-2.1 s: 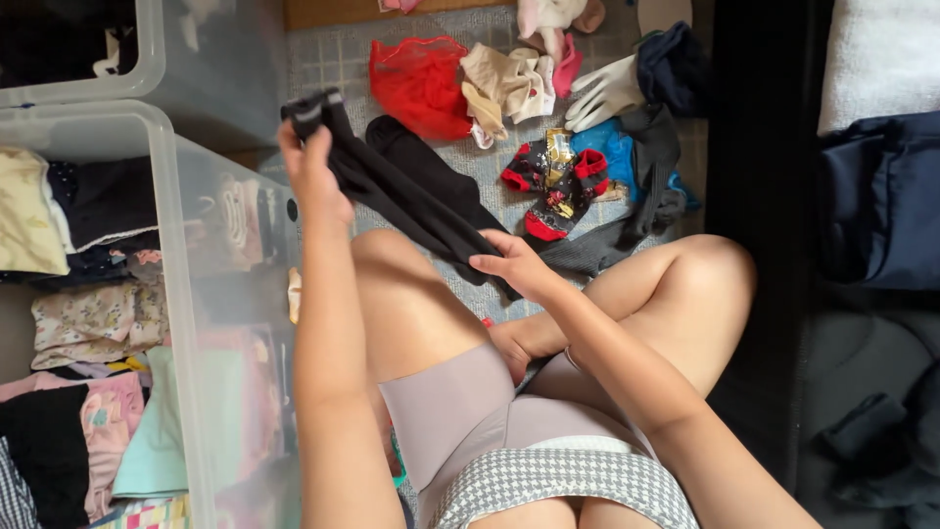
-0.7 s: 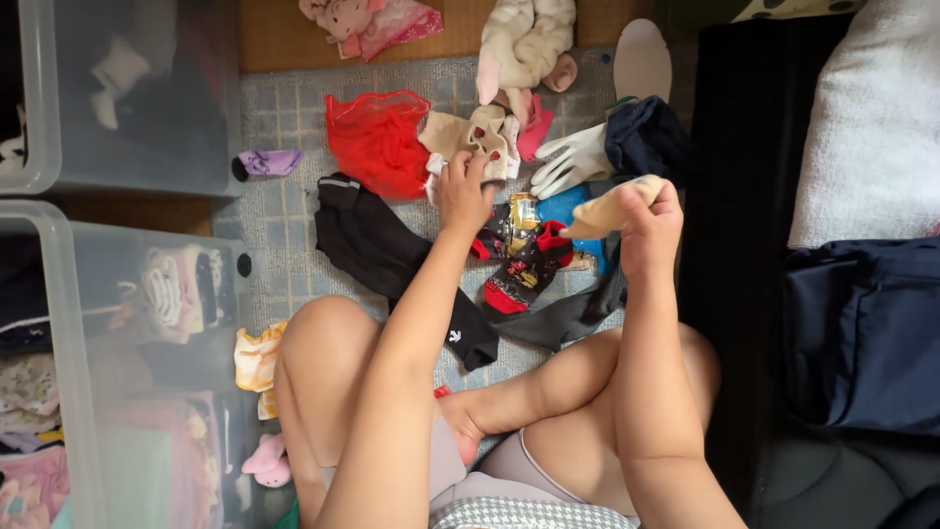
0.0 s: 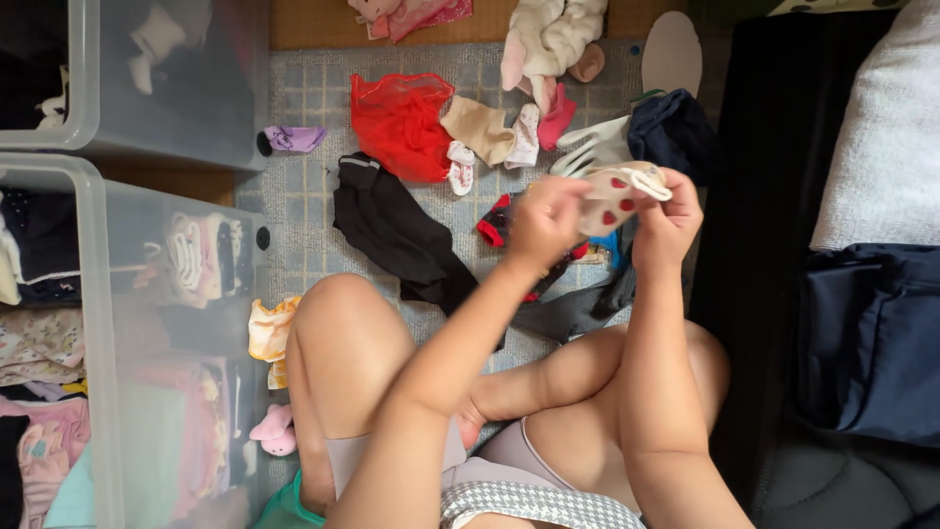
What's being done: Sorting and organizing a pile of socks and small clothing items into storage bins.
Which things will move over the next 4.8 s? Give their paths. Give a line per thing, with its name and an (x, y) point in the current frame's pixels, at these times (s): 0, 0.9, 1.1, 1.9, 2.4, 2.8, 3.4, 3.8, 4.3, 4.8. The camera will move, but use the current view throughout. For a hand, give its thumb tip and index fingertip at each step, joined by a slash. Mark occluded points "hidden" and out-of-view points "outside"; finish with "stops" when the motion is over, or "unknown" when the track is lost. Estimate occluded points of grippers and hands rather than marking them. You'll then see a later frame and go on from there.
pale yellow sock: (642, 184) (690, 220) (690, 220) (690, 220) (690, 220) (690, 220) (690, 220) (690, 220) (690, 220) (653, 213)
cream strawberry sock: (617, 197) (644, 214) stops
small white sock with pink dots: (460, 168) (427, 199) (376, 221) outside outside hidden hidden hidden hidden hidden
small white sock with pink dots: (523, 137) (494, 187) (352, 288) outside outside hidden hidden hidden hidden hidden
dusty pink sock: (587, 63) (587, 63) (587, 63) (587, 63) (587, 63) (587, 63) (587, 63) (587, 63) (587, 63) (502, 163)
fluffy bunny-ear headband: (552, 37) (552, 37) (552, 37) (552, 37) (552, 37) (552, 37) (552, 37) (552, 37) (552, 37) (576, 55)
left hand: (563, 193)/(574, 179) (427, 193)/(413, 194) (401, 243)/(403, 234) outside outside outside (210, 374)/(178, 349) (93, 327)/(13, 311) (542, 110)/(535, 84) (547, 53)/(530, 39)
right hand: (640, 186)/(646, 175) (521, 168)/(532, 166) (429, 227)/(432, 219) (183, 465)/(169, 470) outside (79, 430)/(63, 414) (136, 407)/(87, 417) (545, 183)/(537, 164) (747, 201)/(756, 188) (644, 215)/(667, 195)

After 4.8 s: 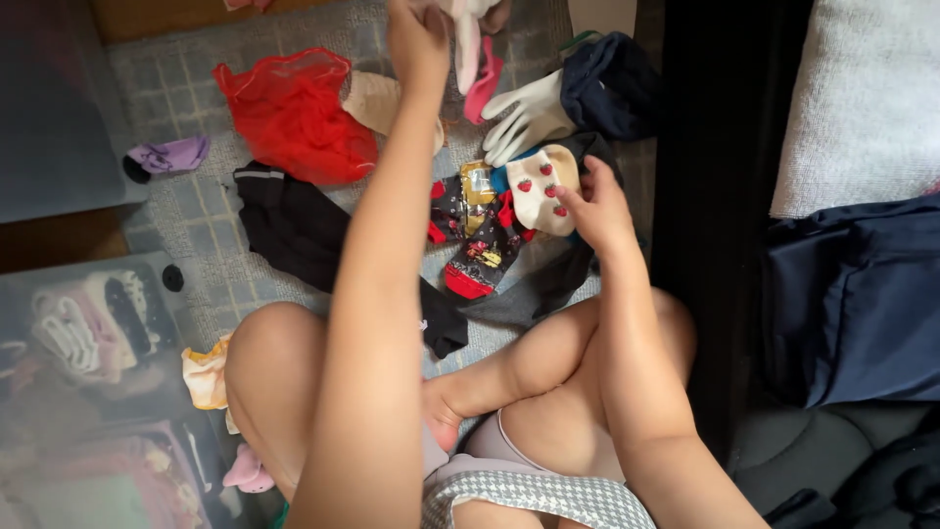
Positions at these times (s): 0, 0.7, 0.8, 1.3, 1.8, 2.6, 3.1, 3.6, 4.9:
pale yellow sock: (573, 184) (460, 263) (370, 333) (303, 276) (283, 303) stops
cream strawberry sock: (540, 188) (540, 188) (540, 188) (540, 188) (540, 188) (540, 188) (540, 188) hidden (550, 226)
dusty pink sock: (423, 144) (334, 275) (339, 263) (325, 305) stops
beige sock: (379, 106) (379, 106) (379, 106) (379, 106) (379, 106) (379, 106) (379, 106) (379, 106) (627, 209)
black and red patterned sock: (448, 210) (448, 210) (448, 210) (448, 210) (469, 224) (369, 217) (418, 275) hidden hidden
black and red patterned sock: (486, 254) (486, 254) (486, 254) (486, 254) (504, 259) (408, 260) (422, 304) hidden hidden
fluffy bunny-ear headband: (464, 18) (404, 33) stops
left hand: (437, 12)/outside (332, 227)/(316, 190) (337, 222)/(316, 182) (306, 234)/(285, 210) (466, 213)/(467, 206) (398, 218)/(401, 192) (378, 235)/(387, 231) (309, 266)/(278, 246) (530, 209)/(524, 191)
right hand: (567, 183)/(587, 158) (521, 207)/(501, 194) (432, 286)/(413, 219) (365, 272)/(364, 237) (555, 219)/(561, 201) (447, 208)/(448, 205) (437, 275)/(417, 248) outside (635, 195)/(655, 164)

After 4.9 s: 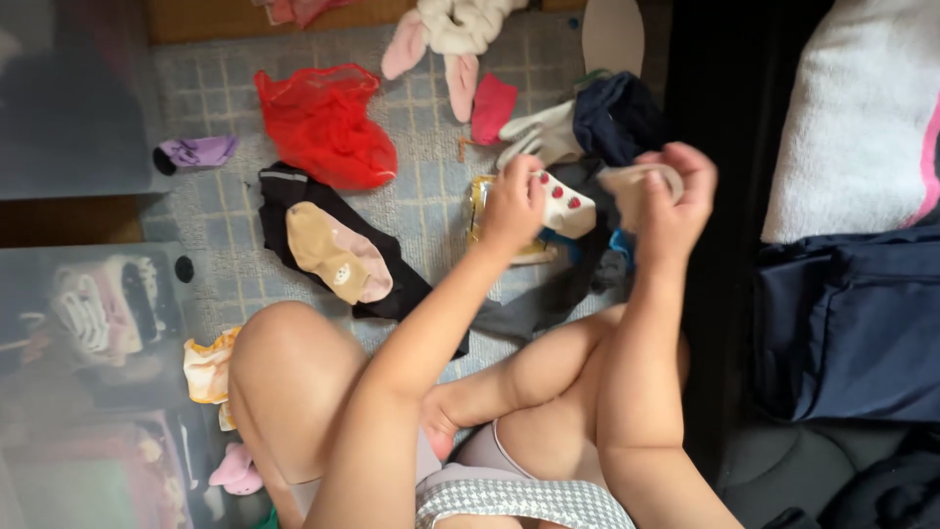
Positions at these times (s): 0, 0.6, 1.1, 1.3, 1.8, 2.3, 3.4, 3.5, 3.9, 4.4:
cream strawberry sock: (562, 203) (566, 189) (597, 183) (573, 246) (377, 242) (371, 195) hidden hidden hidden hidden
beige sock: (634, 188) (595, 227) (600, 198) (563, 261) (368, 286) (359, 231) stops
hot pink sock: (492, 109) (492, 109) (482, 90) (469, 139) (313, 257) (325, 198) (310, 213) stops
white work glove: (540, 134) (540, 134) (540, 134) (540, 134) (540, 134) (540, 134) (540, 134) (540, 134) (719, 159) (468, 191)
left hand: (545, 185)/(540, 168) (570, 209)/(571, 197) (470, 111)/(465, 104) (466, 150)/(464, 148) (358, 248)/(335, 227) (353, 204)/(325, 183) (484, 237)/(482, 221) (483, 238)/(482, 222) (482, 226)/(471, 192) (417, 217)/(430, 192)
right hand: (643, 175)/(663, 148) (604, 248)/(584, 232) (620, 194)/(622, 175) (579, 236)/(564, 223) (395, 280)/(368, 204) (390, 236)/(390, 209) (568, 143)/(571, 105) (580, 131)/(574, 71) (733, 148)/(753, 127) (540, 214)/(520, 202)

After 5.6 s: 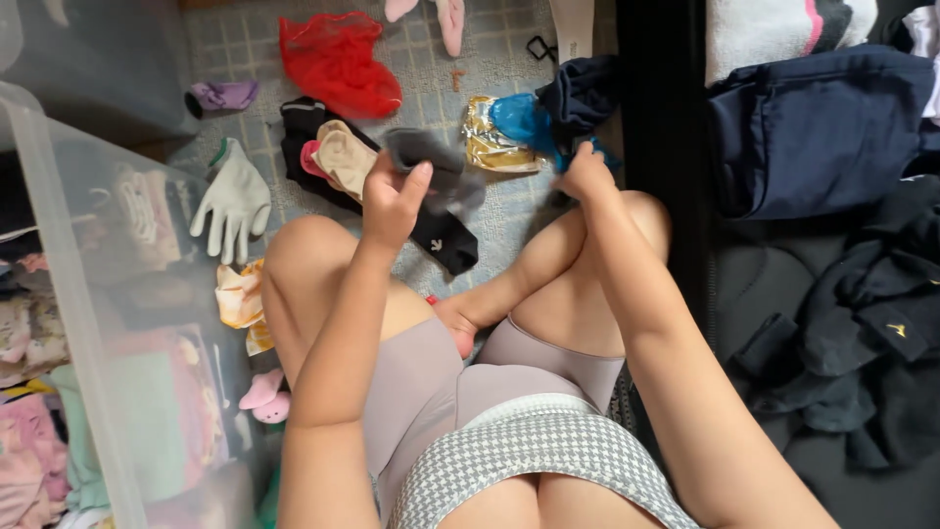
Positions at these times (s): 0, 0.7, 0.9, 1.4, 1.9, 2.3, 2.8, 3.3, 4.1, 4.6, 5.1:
dark gray ribbed sock: (430, 165) (439, 205) (453, 199) (466, 188) (474, 189) (506, 173) (499, 222) (478, 240) (499, 257) (455, 208) hidden
dark gray ribbed sock: (566, 184) (480, 145) (476, 150) (476, 165) (479, 179) (511, 163) (507, 219) (473, 239) (485, 266) (434, 220) hidden
left hand: (433, 170)/(429, 153) (397, 211)/(403, 193) (411, 215)/(410, 205) (430, 241)/(427, 234) (347, 216)/(341, 220) (397, 192)/(396, 182) (497, 253)/(502, 230) (502, 271)/(501, 267) (471, 197)/(465, 187) (459, 235)/(433, 187) outside
right hand: (557, 169)/(576, 149) (484, 194)/(477, 194) (505, 176)/(507, 153) (519, 145)/(518, 135) (606, 132)/(607, 134) (623, 137)/(617, 128) (508, 240)/(502, 217) (510, 283)/(502, 258) (559, 269)/(522, 258) (480, 170)/(455, 175) (411, 149)/(405, 143)

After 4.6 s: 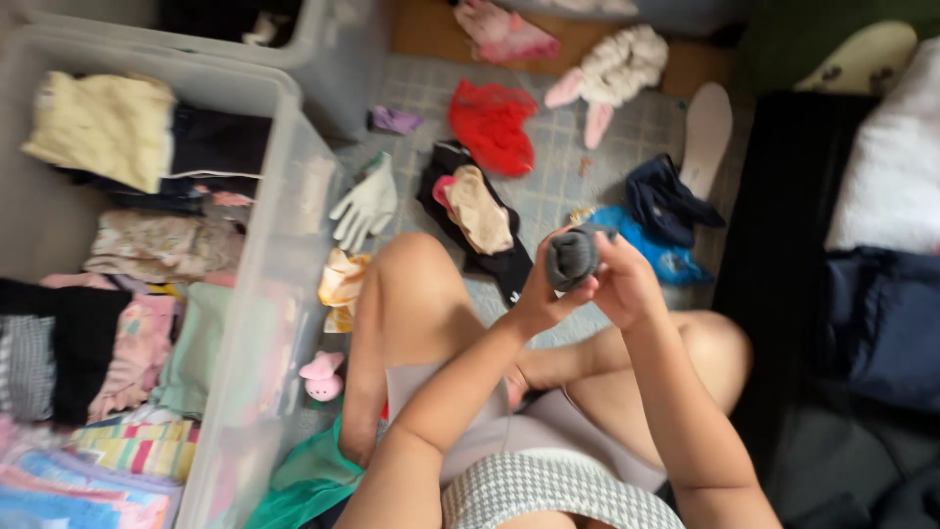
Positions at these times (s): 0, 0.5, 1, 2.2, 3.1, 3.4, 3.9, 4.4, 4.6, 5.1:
navy sock: (668, 200) (668, 200) (661, 209) (497, 239) (548, 233) stops
red mesh fabric: (492, 125) (492, 125) (492, 125) (492, 125) (608, 81) (690, 150) (739, 181) outside hidden hidden
blue mesh fabric: (646, 247) (646, 247) (646, 247) (646, 247) (711, 205) (716, 205) (814, 215) outside hidden hidden
gold foil wrapper: (611, 245) (611, 245) (611, 245) (611, 245) (696, 221) (714, 215) (693, 258) (630, 240) (613, 240) (621, 253)
left hand: (583, 279)/(571, 233) outside (537, 224)/(536, 207) (469, 181)/(453, 154) (599, 55)/(592, 37) (715, 164)/(717, 142) (624, 238)/(628, 226) (583, 220)/(585, 209) (577, 246)/(574, 229) (578, 219)/(576, 195)
right hand: (610, 233)/(584, 231) (546, 200)/(540, 194) (640, 235)/(660, 222) (544, 268)/(550, 250) (724, 199)/(736, 188) (739, 193)/(743, 191) (841, 174)/(836, 173) outside outside (621, 260)/(624, 244)

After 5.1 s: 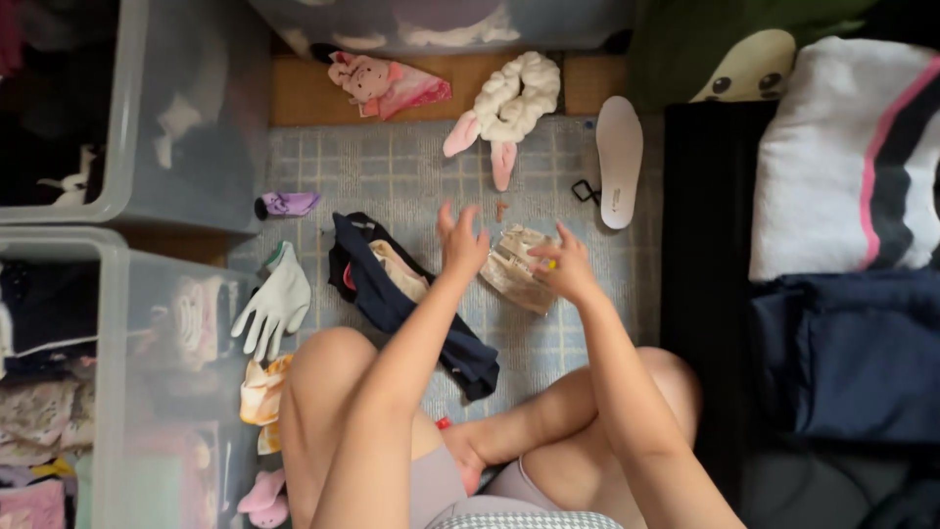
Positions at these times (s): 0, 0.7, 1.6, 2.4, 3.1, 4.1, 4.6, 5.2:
gold foil wrapper: (520, 267) (479, 233) stops
fluffy bunny-ear headband: (513, 100) (513, 100) (513, 100) (513, 100) (512, 73) (846, 63) hidden hidden
pink patterned cloth: (416, 90) (419, 54) (261, 364) (261, 379) (260, 392) stops
small pink plush piece: (361, 76) (362, 28) (416, 76) (416, 76) (416, 76) outside hidden hidden
left hand: (484, 225)/(475, 201) (409, 95)/(410, 88) (307, 358)/(286, 335) (309, 308)/(299, 299) (388, 222)/(383, 202) (451, 234)/(454, 211) (442, 270)/(443, 253) (295, 421)/(263, 383)
right hand: (535, 261)/(535, 243) (550, 226)/(563, 199) (404, 278)/(395, 262) (434, 234)/(429, 222) (492, 108)/(505, 48) (748, 89)/(778, 48) (493, 214)/(487, 188) (359, 375)/(346, 363)

